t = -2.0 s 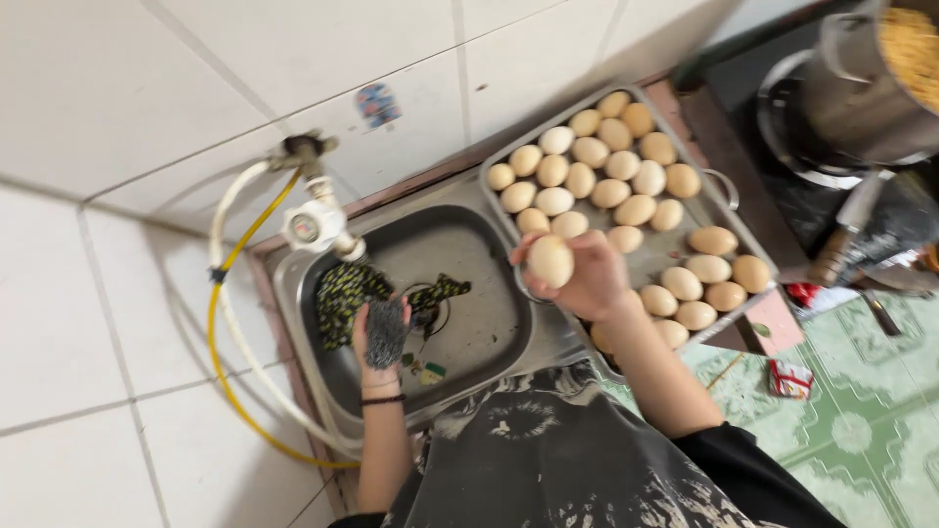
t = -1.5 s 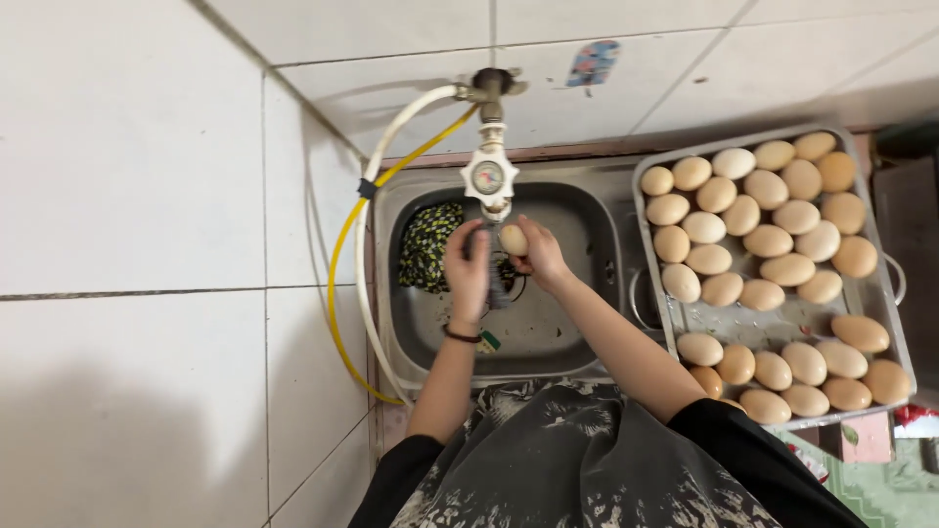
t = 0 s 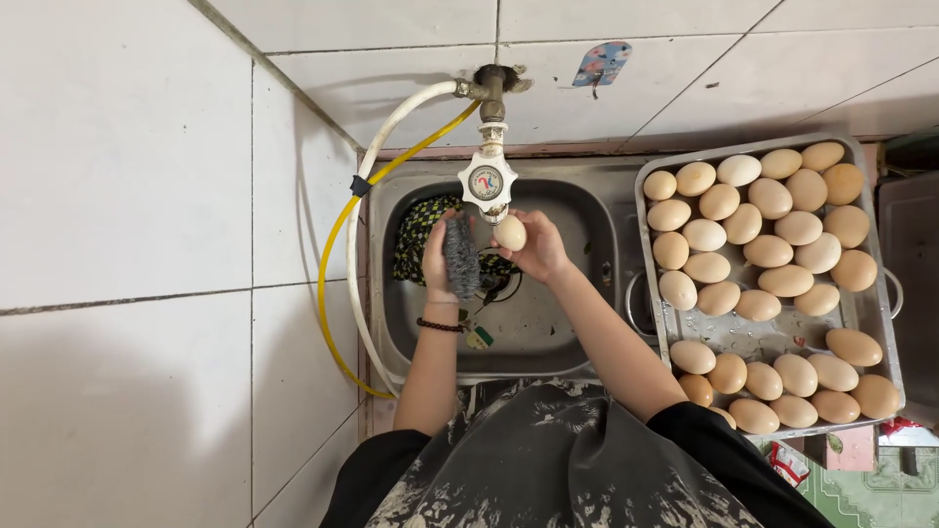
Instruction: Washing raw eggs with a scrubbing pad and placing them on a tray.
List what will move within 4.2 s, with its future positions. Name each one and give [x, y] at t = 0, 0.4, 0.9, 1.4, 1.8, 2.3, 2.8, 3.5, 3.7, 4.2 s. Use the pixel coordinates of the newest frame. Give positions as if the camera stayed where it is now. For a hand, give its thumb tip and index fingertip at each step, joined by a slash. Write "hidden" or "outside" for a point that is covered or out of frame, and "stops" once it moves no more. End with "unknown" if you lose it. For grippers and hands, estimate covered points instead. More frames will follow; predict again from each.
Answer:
gray scrubbing pad: [461, 257] [499, 262] [504, 246] [493, 258] [463, 248] [496, 246] [467, 253] [495, 232] [487, 236] [465, 248]
left hand: [440, 222]/[455, 211] [495, 214]/[500, 206] [514, 231]/[514, 222] [490, 215]/[489, 208] [451, 211]/[458, 206] [505, 218]/[497, 210] [449, 211]/[470, 211] [518, 223]/[507, 205] [493, 212]/[484, 197] [450, 207]/[467, 200]
right hand: [519, 212]/[497, 214] [520, 209]/[511, 220] [518, 209]/[512, 216] [514, 210]/[507, 222] [508, 214]/[495, 233] [517, 216]/[504, 225] [514, 214]/[488, 235] [524, 214]/[509, 219] [521, 217]/[507, 229] [510, 214]/[498, 231]

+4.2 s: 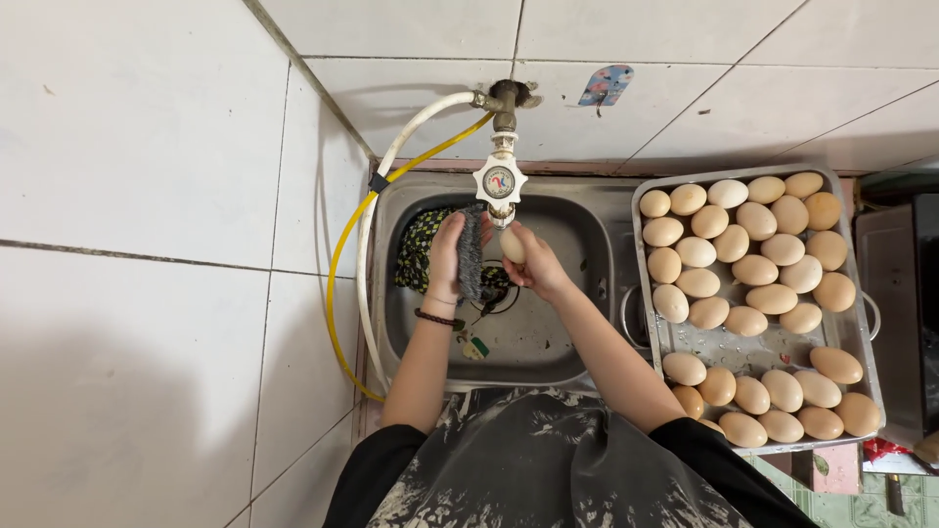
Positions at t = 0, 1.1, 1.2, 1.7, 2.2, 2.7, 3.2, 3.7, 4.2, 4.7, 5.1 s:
gray scrubbing pad: [469, 255] [455, 264] [466, 264] [493, 244] [443, 255] [445, 274] [436, 277] [435, 280] [438, 285] [443, 299] [443, 276]
pale beige egg: [512, 246] [508, 249] [506, 249] [521, 266] [536, 284] [810, 324] [767, 331] [757, 332] [773, 343] [794, 355] [794, 355]
light brown egg: [745, 321] [745, 321] [745, 321] [745, 321] [745, 321] [745, 321] [745, 321] [745, 321] [748, 312] [737, 305] [507, 260]
left hand: [458, 215]/[474, 210] [441, 223]/[456, 223] [457, 229]/[462, 222] [505, 228]/[492, 215] [450, 239]/[445, 230] [447, 245]/[441, 236] [438, 248]/[431, 239] [435, 251]/[429, 243] [436, 253]/[430, 245] [429, 264]/[430, 256] [421, 246]/[438, 243]
right hand: [514, 225]/[502, 242] [510, 235]/[497, 250] [509, 230]/[497, 247] [507, 223]/[497, 235] [525, 284]/[538, 276] [787, 334]/[811, 309] [760, 349]/[769, 318] [760, 347]/[762, 317] [719, 332]/[729, 296] [687, 320]/[709, 286] [516, 244]/[488, 244]

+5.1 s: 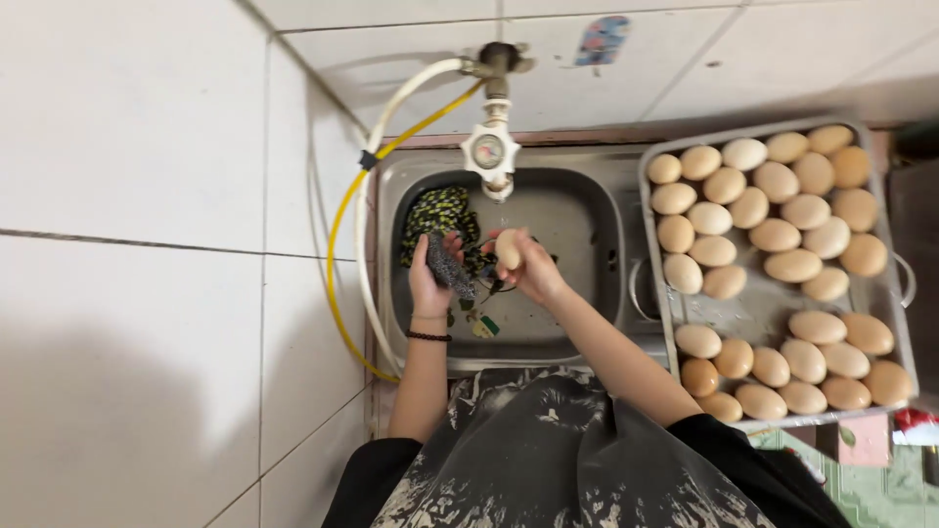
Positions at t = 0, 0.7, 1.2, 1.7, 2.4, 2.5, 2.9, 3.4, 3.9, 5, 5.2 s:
gray scrubbing pad: [448, 267] [485, 232] [489, 240] [496, 233] [508, 224] [490, 237] [474, 253] [505, 229] [478, 241] [448, 253] [433, 263]
light brown egg: [509, 249] [505, 238] [503, 231] [505, 231] [508, 231] [508, 231] [502, 227] [502, 231] [501, 234] [497, 251] [559, 267]
left hand: [424, 239]/[441, 234] [496, 214]/[483, 204] [486, 206]/[479, 204] [506, 224]/[495, 204] [519, 211]/[512, 201] [490, 201]/[486, 193] [466, 212]/[469, 206] [517, 215]/[504, 205] [479, 202]/[468, 197] [447, 221]/[436, 220] [436, 235]/[429, 235]
right hand: [518, 232]/[491, 233] [505, 203]/[493, 210] [507, 208]/[493, 212] [510, 209]/[495, 218] [524, 204]/[508, 203] [516, 207]/[502, 211] [507, 203]/[489, 222] [524, 207]/[507, 214] [513, 208]/[495, 234] [495, 231]/[488, 236] [524, 300]/[528, 283]

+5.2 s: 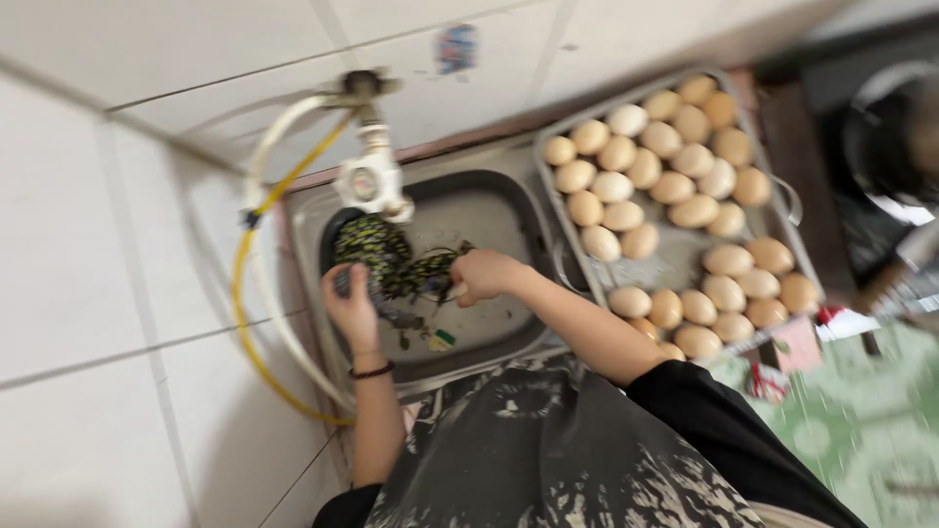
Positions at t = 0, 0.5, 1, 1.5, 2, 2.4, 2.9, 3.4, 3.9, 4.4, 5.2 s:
gray scrubbing pad: [367, 293] [383, 301] [379, 302] [377, 307] [388, 314] [384, 304] [414, 262] [422, 262] [417, 250] [362, 275] [405, 250]
light brown egg: [486, 266] [669, 268] [666, 275] [679, 275] stops
light brown egg: [640, 241] [640, 241] [640, 241] [624, 241] [570, 231] [447, 244] [436, 242] [427, 240] [427, 238] [427, 236] [422, 245]
left hand: [361, 266]/[354, 266] [374, 266]/[368, 264] [369, 271]/[364, 269] [363, 274]/[358, 273] [359, 280]/[359, 277] [350, 279]/[358, 276] [413, 222]/[392, 207] [419, 229]/[409, 219] [422, 229]/[402, 213] [333, 244]/[348, 237] [406, 223]/[395, 216]
right hand: [467, 304]/[467, 286] [657, 287]/[654, 253] [662, 290]/[651, 257] [602, 267]/[618, 221] [576, 212]/[542, 226] [448, 213]/[428, 237] [425, 215]/[409, 215] [425, 215]/[411, 219] [426, 214]/[410, 217] [429, 208]/[410, 224] [428, 220]/[414, 220]

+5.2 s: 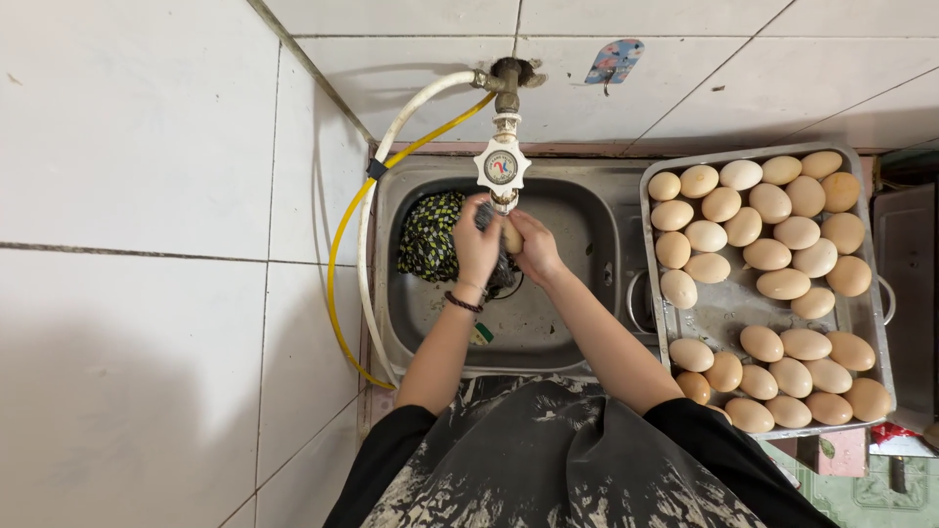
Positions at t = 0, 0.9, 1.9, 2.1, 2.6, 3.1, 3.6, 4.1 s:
gray scrubbing pad: [491, 235] [485, 244] [500, 234] [497, 244] [456, 253] [490, 236] [471, 245] [492, 244]
left hand: [502, 210]/[492, 200] [494, 209]/[485, 202] [517, 227]/[503, 214] [517, 221]/[501, 209] [437, 211]/[442, 210] [502, 210]/[491, 199] [459, 202]/[456, 195] [500, 215]/[491, 209]
right hand: [517, 214]/[503, 210] [517, 214]/[500, 215] [522, 211]/[505, 213] [522, 208]/[503, 212] [502, 222]/[491, 227] [515, 214]/[504, 226] [505, 214]/[488, 224] [516, 215]/[503, 225]

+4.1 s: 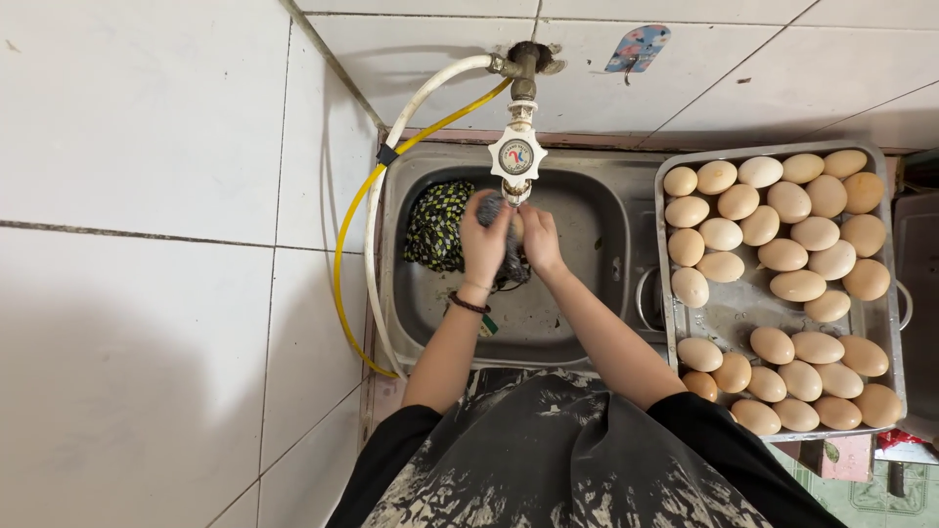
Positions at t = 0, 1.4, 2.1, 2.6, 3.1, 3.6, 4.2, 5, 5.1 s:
gray scrubbing pad: [500, 232] [460, 264] [467, 263] [460, 265] [456, 262] [451, 263] [446, 244] [523, 225] [509, 215]
light brown egg: [516, 227] [671, 276] [745, 317] [742, 328] [752, 329] stops
cream egg: [827, 307] [827, 307] [827, 307] [827, 307] [827, 307] [794, 290] [637, 300] [513, 199] [515, 204]
left hand: [510, 202]/[501, 195] [463, 232]/[458, 220] [471, 233]/[465, 220] [464, 234]/[459, 222] [458, 234]/[454, 224] [450, 233]/[449, 226] [427, 212]/[443, 215] [531, 226]/[517, 201] [524, 205]/[507, 183]
right hand: [525, 203]/[511, 212] [636, 284]/[630, 251] [693, 325]/[710, 295] [697, 333]/[699, 305] [733, 292]/[759, 278] [754, 290]/[797, 275] [620, 292]/[606, 266] [523, 182]/[505, 179] [523, 190]/[507, 187]

